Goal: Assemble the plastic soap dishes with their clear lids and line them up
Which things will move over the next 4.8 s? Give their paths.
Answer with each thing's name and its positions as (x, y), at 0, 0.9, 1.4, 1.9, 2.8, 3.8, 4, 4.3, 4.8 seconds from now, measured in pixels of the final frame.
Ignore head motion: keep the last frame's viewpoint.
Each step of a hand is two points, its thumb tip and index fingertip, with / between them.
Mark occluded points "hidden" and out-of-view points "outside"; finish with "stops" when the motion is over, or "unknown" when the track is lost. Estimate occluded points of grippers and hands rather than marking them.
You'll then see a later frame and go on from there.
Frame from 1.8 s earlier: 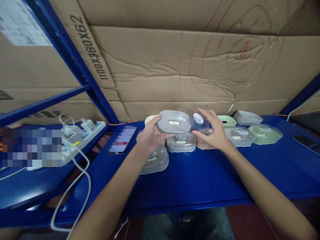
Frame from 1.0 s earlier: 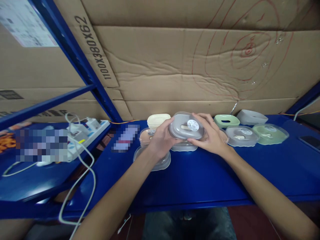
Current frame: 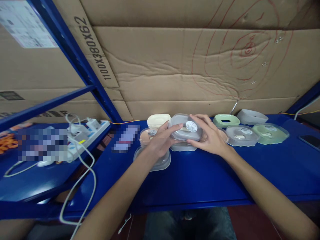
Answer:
gray soap dish with cream insert: (185, 128) (184, 128) (185, 128) (185, 128) (188, 131) (188, 131) (188, 131) (188, 131) (197, 138)
clear lid with round sticker: (186, 126) (185, 126) (185, 125) (185, 126) (188, 128) (188, 128) (188, 128) (188, 128) (198, 134)
left hand: (185, 124)/(184, 121) (183, 125)/(181, 121) (182, 123)/(181, 121) (182, 123)/(182, 121) (186, 125)/(185, 127) (186, 124)/(186, 125) (186, 124)/(185, 124) (185, 123)/(184, 125) (167, 133)/(167, 126)
right hand: (187, 142)/(189, 115) (185, 142)/(188, 114) (185, 143)/(189, 114) (185, 143)/(189, 115) (186, 147)/(189, 116) (186, 146)/(188, 116) (186, 146)/(189, 116) (186, 146)/(189, 116) (196, 154)/(198, 121)

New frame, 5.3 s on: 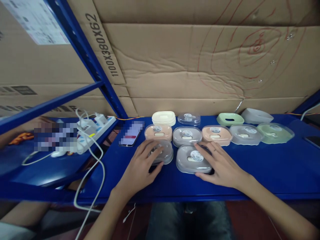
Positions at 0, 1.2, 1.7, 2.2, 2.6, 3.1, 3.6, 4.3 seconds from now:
gray soap dish with cream insert: (194, 159) (192, 153) stops
clear lid with round sticker: (194, 157) (192, 150) stops
cream soap dish insert: (163, 117) (163, 117) (163, 117) (163, 117) (167, 116) (165, 113) (168, 106) (178, 111)
green slotted soap dish: (230, 119) (230, 119) (230, 119) (230, 119) (230, 119) (230, 119) (225, 118) (217, 102)
left hand: (160, 161)/(166, 149) (182, 161)/(184, 142) (177, 114)/(175, 116) (161, 110)/(157, 111) (156, 119)/(156, 118) (154, 114)/(155, 114) (154, 108)/(152, 106) (169, 113)/(173, 111)

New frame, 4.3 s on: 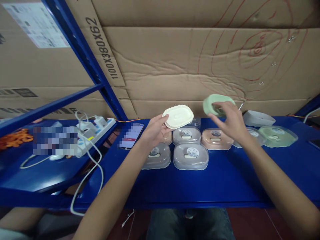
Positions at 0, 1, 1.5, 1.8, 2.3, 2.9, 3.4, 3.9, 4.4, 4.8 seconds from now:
green slotted soap dish: (218, 106) (191, 128) (190, 129) (191, 131) (195, 134) (195, 136) (193, 134) (163, 116) (163, 115) (179, 122)
clear lid with round sticker: (195, 121) hidden hidden hidden hidden hidden hidden (189, 120) (193, 114) (210, 113)
left hand: (170, 115)/(173, 114) (183, 118)/(185, 120) (178, 116)/(185, 119) (174, 116)/(186, 117) (177, 118)/(188, 117) (183, 119)/(190, 121) (191, 130)/(190, 125) (160, 112)/(162, 107) (160, 110)/(163, 108) (172, 111)/(181, 112)
right hand: (209, 116)/(210, 108) (182, 142)/(179, 131) (182, 143)/(178, 132) (181, 147)/(184, 121) (184, 150)/(190, 118) (182, 154)/(186, 121) (183, 150)/(186, 119) (189, 121)/(189, 114) (193, 122)/(192, 110) (207, 126)/(211, 104)

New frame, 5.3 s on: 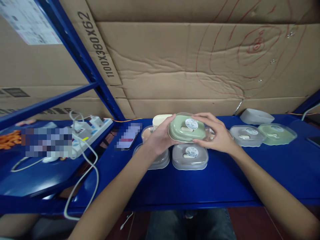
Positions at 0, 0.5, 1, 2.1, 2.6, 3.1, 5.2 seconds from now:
green slotted soap dish: (186, 129) (185, 132) (189, 132) (215, 106) (216, 120) (216, 120) (219, 121)
clear lid with round sticker: (189, 126) (186, 129) (190, 129) (217, 104) (216, 117) (216, 118) (219, 118)
gray slotted soap dish: (257, 116) (257, 116) (257, 116) (257, 116) (257, 116) (257, 116) (249, 114)
left hand: (178, 114)/(187, 118) (186, 123)/(185, 122) (188, 123)/(186, 122) (172, 109)/(179, 114) (173, 112)/(180, 118) (172, 112)/(179, 118) (169, 112)/(177, 117)
right hand: (192, 142)/(190, 118) (191, 144)/(188, 121) (188, 146)/(190, 113) (213, 116)/(214, 100) (217, 127)/(212, 115) (214, 118)/(213, 112) (236, 119)/(235, 116)

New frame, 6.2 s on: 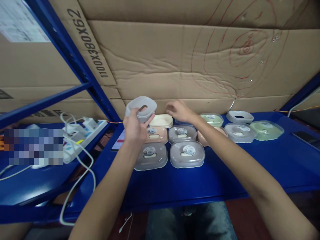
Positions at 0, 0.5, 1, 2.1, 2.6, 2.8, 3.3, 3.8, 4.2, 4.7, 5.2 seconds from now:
gray slotted soap dish: (141, 109) (141, 108) (157, 108) (169, 114) (167, 111) (163, 110) (159, 112) (160, 113) (160, 113) (167, 117) (177, 125)
cream soap dish insert: (161, 120) (158, 119) (172, 110) (171, 113) (168, 110) (163, 110) (158, 112) (159, 113) (159, 113) (166, 117) (175, 125)
clear lid with round sticker: (187, 120) (187, 120) (187, 120) (187, 120) (187, 120) (187, 120) (184, 119) (188, 115) (188, 115) (184, 98) (179, 121)
clear lid with round sticker: (187, 118) (187, 118) (187, 118) (187, 118) (187, 118) (187, 118) (184, 118) (189, 113) (188, 113) (185, 96) (179, 118)
left hand: (141, 108)/(138, 104) (139, 109)/(132, 107) (149, 103)/(148, 104) (166, 112)/(164, 109) (161, 112)/(161, 105) (158, 112)/(156, 105) (154, 113)/(153, 107) (151, 110)/(153, 107) (150, 110)/(152, 105) (157, 111)/(161, 109) (165, 116)/(174, 114)
right hand: (167, 109)/(163, 108) (165, 131)/(161, 119) (176, 123)/(174, 95) (176, 110)/(178, 107) (175, 109)/(178, 107) (180, 105)/(180, 109) (187, 125)/(185, 118) (187, 117)/(186, 111) (185, 116)/(184, 111) (192, 97)/(188, 94) (184, 127)/(182, 113)

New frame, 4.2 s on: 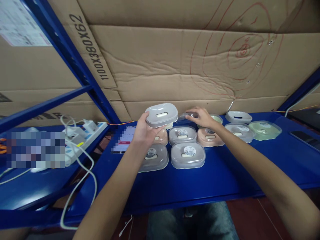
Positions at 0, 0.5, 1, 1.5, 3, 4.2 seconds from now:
gray slotted soap dish: (162, 115) (169, 119) (180, 126) (182, 126) (184, 125) (186, 118)
cream soap dish insert: (162, 115) (169, 119) (180, 127) (182, 126) (184, 126) hidden
clear lid with round sticker: (188, 117) (185, 100) (181, 123) (183, 122) (184, 122) (187, 116)
clear lid with round sticker: (189, 115) (186, 98) (181, 119) (184, 119) (196, 107) (225, 94)
left hand: (151, 112)/(153, 107) (158, 113)/(161, 111) (166, 118)/(174, 116) (168, 109)/(181, 116) (182, 126)/(181, 119) (188, 112)/(180, 113)
right hand: (185, 117)/(185, 113) (192, 99)/(188, 96) (185, 128)/(183, 115) (189, 127)/(187, 114) (207, 111)/(199, 106) (235, 99)/(228, 96)

